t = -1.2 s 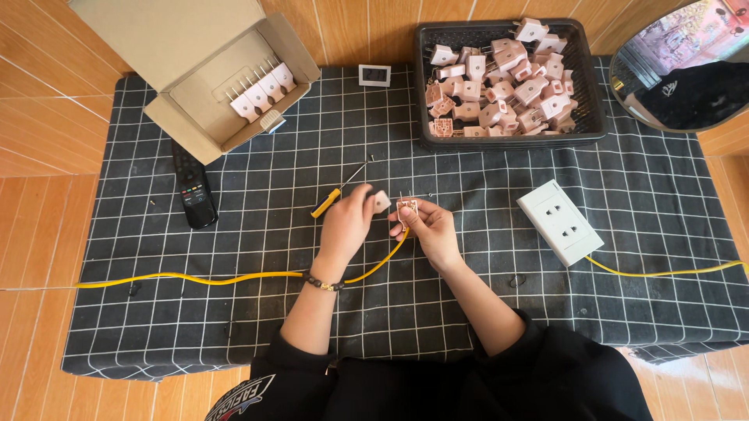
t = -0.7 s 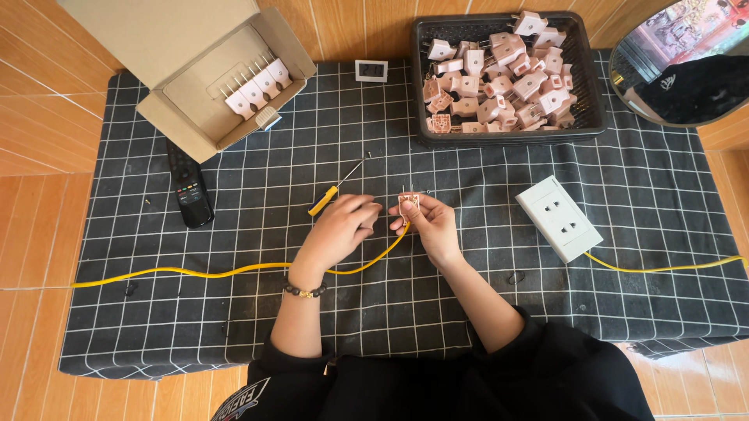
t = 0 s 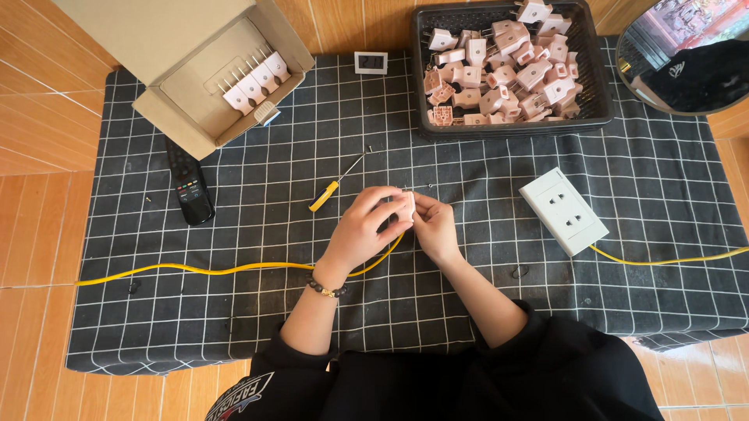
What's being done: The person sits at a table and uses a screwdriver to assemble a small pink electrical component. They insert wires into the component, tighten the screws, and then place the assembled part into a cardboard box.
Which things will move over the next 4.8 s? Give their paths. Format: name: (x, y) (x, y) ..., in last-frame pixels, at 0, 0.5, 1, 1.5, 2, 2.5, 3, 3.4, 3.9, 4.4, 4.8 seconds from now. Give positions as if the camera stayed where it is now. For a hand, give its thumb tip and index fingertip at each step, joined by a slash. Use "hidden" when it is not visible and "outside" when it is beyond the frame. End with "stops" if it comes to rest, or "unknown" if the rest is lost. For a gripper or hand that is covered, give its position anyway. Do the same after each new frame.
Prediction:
pink plug cover: (404, 207) (404, 205) (399, 205) (405, 200) (409, 195) (410, 196) (413, 200) (409, 200) (407, 198) (406, 196) (408, 192)
yellow cable: (250, 267) (249, 266) (250, 268) (255, 264) (254, 258) (266, 255) (251, 259) stops
left hand: (407, 221)/(406, 203) (405, 222)/(404, 204) (371, 203)/(368, 191) (211, 196)/(182, 177) (212, 196)/(183, 177) (250, 182)/(238, 169) (412, 195)/(413, 179) (408, 193)/(411, 185) (383, 174)/(386, 166) (378, 152)/(369, 144) (386, 154)/(385, 152)
right hand: (401, 204)/(397, 190) (406, 215)/(398, 187) (392, 209)/(388, 191) (399, 204)/(396, 186) (404, 198)/(400, 185) (405, 199)/(401, 186) (396, 203)/(395, 198) (398, 206)/(399, 205) (398, 206)/(398, 200) stops

